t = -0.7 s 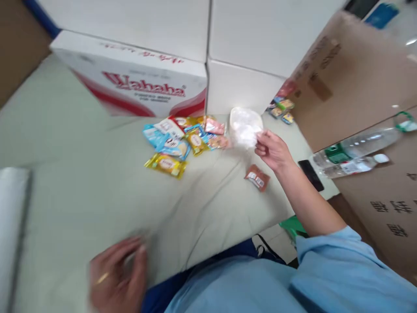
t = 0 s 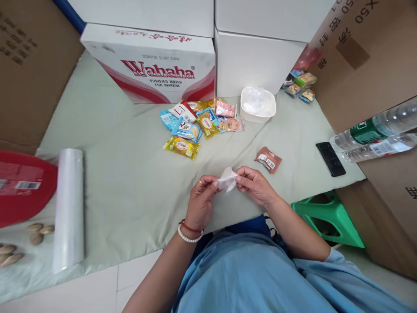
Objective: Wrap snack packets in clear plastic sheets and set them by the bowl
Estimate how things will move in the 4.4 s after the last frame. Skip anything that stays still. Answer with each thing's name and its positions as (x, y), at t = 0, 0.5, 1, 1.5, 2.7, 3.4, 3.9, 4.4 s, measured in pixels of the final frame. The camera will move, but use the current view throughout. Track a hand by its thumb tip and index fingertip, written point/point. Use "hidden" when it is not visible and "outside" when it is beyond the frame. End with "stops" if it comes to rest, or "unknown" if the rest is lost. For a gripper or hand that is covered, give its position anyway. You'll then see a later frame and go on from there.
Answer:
clear plastic sheet: (227, 180) (226, 188) (211, 189) (221, 192) (228, 178) (219, 179) (218, 175) (222, 196)
left hand: (219, 181)/(216, 182) (208, 178)/(206, 181) (201, 175)/(200, 178) (212, 191)/(209, 195) (206, 186)/(213, 173) (177, 171)/(173, 174) (182, 175)/(182, 178) (193, 207)/(190, 210)
right hand: (236, 176)/(238, 180) (232, 186)/(231, 177) (218, 201)/(218, 198) (229, 184)/(233, 184) (245, 159)/(244, 161) (246, 163)/(250, 164) (229, 193)/(231, 171) (228, 156)/(229, 160)

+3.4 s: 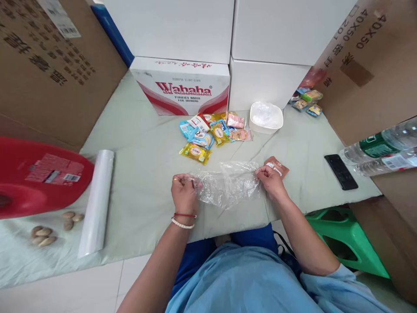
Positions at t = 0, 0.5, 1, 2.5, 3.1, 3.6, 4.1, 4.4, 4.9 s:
clear plastic sheet: (227, 185) (226, 182) (229, 202) (226, 193) (228, 191) (225, 195) (224, 193) (223, 191) (216, 197)
yellow snack packet: (219, 133) (219, 133) (219, 133) (219, 133) (233, 122) (243, 124) stops
light blue and white snack packet: (203, 138) (203, 138) (203, 138) (203, 138) (203, 138) (195, 139) (226, 137) stops
red and white snack packet: (199, 123) (199, 123) (199, 123) (199, 123) (199, 123) (199, 123) (196, 123) (203, 110) (221, 126)
left hand: (190, 176)/(186, 178) (194, 180)/(192, 183) (202, 210)/(198, 214) (200, 193)/(195, 176) stops
right hand: (253, 171)/(256, 174) (236, 199)/(238, 178) (236, 163)/(237, 167) (251, 169)/(248, 166) (236, 132)/(236, 118) (196, 147)/(199, 134) (196, 131)/(204, 118) (206, 116)/(209, 103) (191, 139)/(199, 130)

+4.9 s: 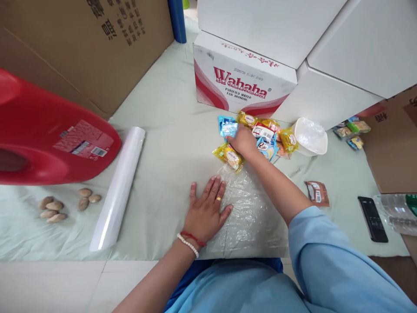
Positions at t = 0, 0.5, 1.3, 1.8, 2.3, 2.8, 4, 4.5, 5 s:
clear plastic sheet: (246, 213) (246, 212) (248, 212) (255, 206) (257, 209) (252, 214) stops
blue snack packet: (229, 129) (238, 113) (231, 110) (320, 188) (322, 198) (256, 201) (264, 200) (280, 195) (304, 192)
blue snack packet: (223, 121) (223, 121) (229, 113) (318, 194) (322, 203) (257, 207) (264, 206) (269, 204) (269, 204)
left hand: (231, 204)/(226, 183) (230, 203)/(225, 183) (229, 203)/(226, 183) (229, 203)/(227, 181) (230, 203)/(227, 181) (231, 203)/(225, 181) (228, 216)/(225, 189) stops
right hand: (227, 137)/(237, 130) (241, 112)/(240, 111) (237, 121)/(235, 113) (320, 193)/(318, 176) (313, 196)/(312, 184) (256, 198)/(252, 186) (264, 208)/(258, 189) (276, 203)/(273, 184) (311, 190)/(289, 184)

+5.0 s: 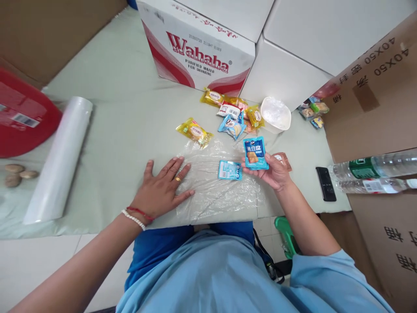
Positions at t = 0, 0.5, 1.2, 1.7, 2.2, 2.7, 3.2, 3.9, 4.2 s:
clear plastic sheet: (220, 183) (219, 182) (221, 182) (221, 181) (221, 180) (220, 182) (220, 182) (226, 182) (226, 174)
blue snack packet: (255, 153) (232, 168) (234, 171) (230, 171) (245, 166) (221, 170) stops
blue snack packet: (230, 170) (224, 170) (231, 173) (227, 173) (242, 169) (218, 172) stops
right hand: (263, 153)/(249, 153) (234, 178)/(228, 164) (239, 181)/(233, 166) (234, 180)/(227, 163) (248, 177)/(241, 160) (222, 181)/(215, 161) (258, 197)/(252, 193) (260, 206)/(254, 204) (259, 203)/(254, 201)

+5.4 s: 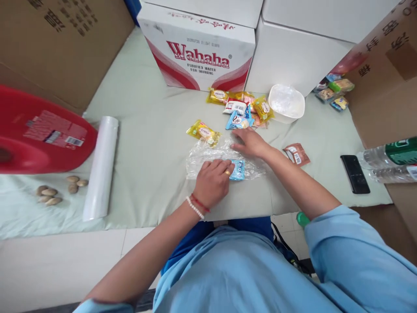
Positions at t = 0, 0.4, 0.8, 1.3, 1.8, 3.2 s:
clear plastic sheet: (226, 158) (231, 163) (223, 168) (225, 171) (240, 170) (223, 165)
blue snack packet: (235, 170) (233, 167) (226, 168) (225, 168) (228, 164) (221, 163)
blue snack packet: (234, 172) (232, 170) (225, 171) (224, 171) (226, 166) (219, 164)
left hand: (226, 174)/(235, 168) (224, 164)/(227, 164) (183, 150)/(189, 150) (206, 170)/(201, 170) (232, 170)/(237, 164) (218, 166)/(214, 163)
right hand: (232, 145)/(231, 134) (231, 147)/(229, 148) (239, 177)/(221, 175) (229, 187)/(220, 176) (253, 165)/(253, 158) (229, 167)/(224, 169)

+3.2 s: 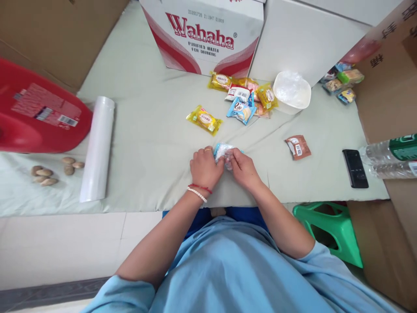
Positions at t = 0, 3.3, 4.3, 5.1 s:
clear plastic sheet: (224, 154) (352, 75) stops
clear plastic sheet: (291, 89) (290, 90) (310, 85) (219, 134)
blue snack packet: (222, 151) (352, 75) stops
right hand: (230, 156)/(225, 158) (305, 90)/(301, 82) (312, 91)/(317, 94) (234, 136)/(236, 138)

